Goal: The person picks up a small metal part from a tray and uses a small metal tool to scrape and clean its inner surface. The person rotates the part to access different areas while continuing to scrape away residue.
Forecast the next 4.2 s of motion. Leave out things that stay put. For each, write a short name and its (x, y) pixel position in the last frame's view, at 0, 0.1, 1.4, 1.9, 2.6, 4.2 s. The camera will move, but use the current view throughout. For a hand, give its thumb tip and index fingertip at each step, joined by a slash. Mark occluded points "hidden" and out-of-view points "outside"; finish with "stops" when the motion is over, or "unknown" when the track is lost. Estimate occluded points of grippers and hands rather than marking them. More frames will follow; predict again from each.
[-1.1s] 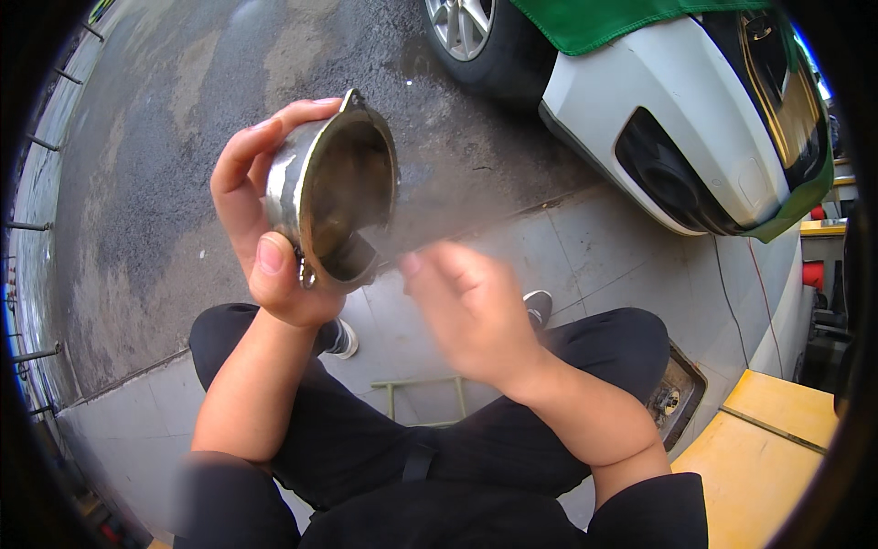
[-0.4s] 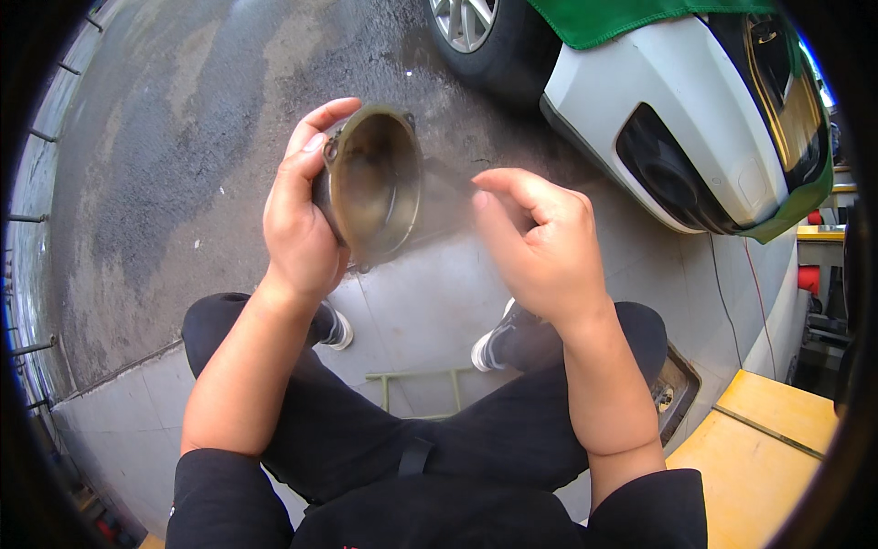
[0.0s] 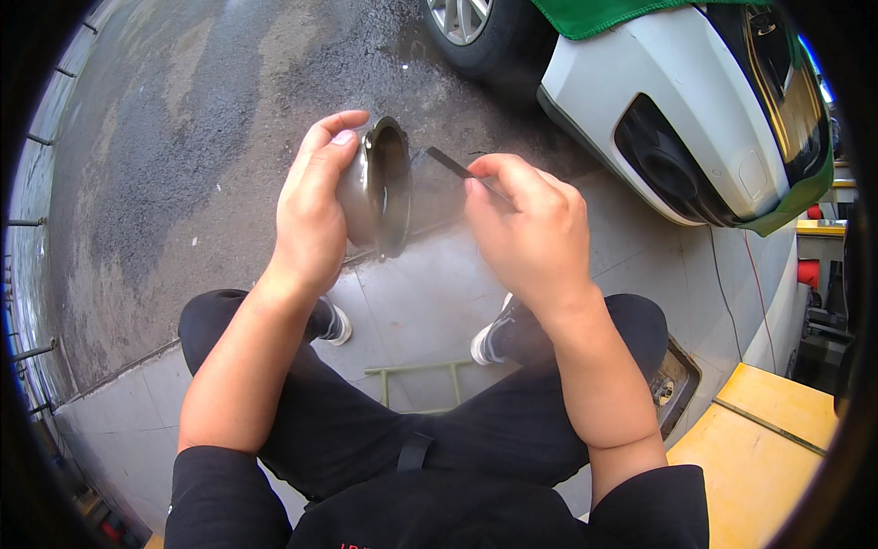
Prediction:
round metal cover: (375, 185) (375, 185) (374, 195) (377, 207) (374, 205) hidden
small metal scraper blade: (456, 167) (444, 173) (441, 196) (440, 205) (439, 212) (440, 218)
left hand: (336, 137)/(366, 120) (338, 133)/(366, 121) (337, 125)/(381, 126) (354, 139)/(387, 133) (350, 129)/(396, 144) unknown
right hand: (468, 186)/(472, 174) (468, 190)/(470, 177) (467, 205)/(465, 193) (472, 217)/(467, 205) (476, 220)/(470, 209) (473, 226)/(470, 214)

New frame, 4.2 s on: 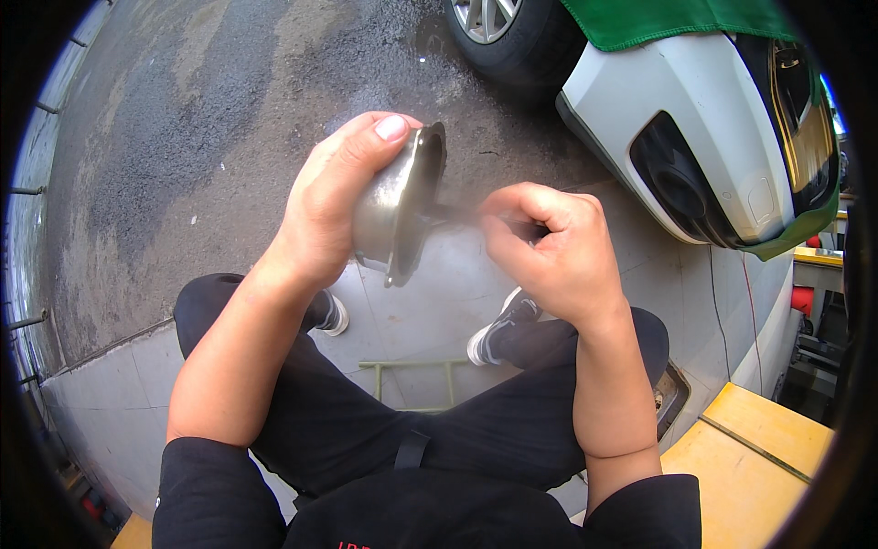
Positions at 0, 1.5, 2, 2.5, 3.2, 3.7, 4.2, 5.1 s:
small metal scraper blade: (464, 217) (465, 209) (465, 209) (465, 210) (461, 212) (468, 289) (455, 305) (589, 150)
right hand: (497, 228)/(494, 215) (500, 217)/(495, 203) (497, 224)/(493, 211) (501, 222)/(493, 209) (495, 222)/(492, 210) (505, 305)/(444, 229) (496, 320)/(435, 252) (596, 202)/(585, 130)

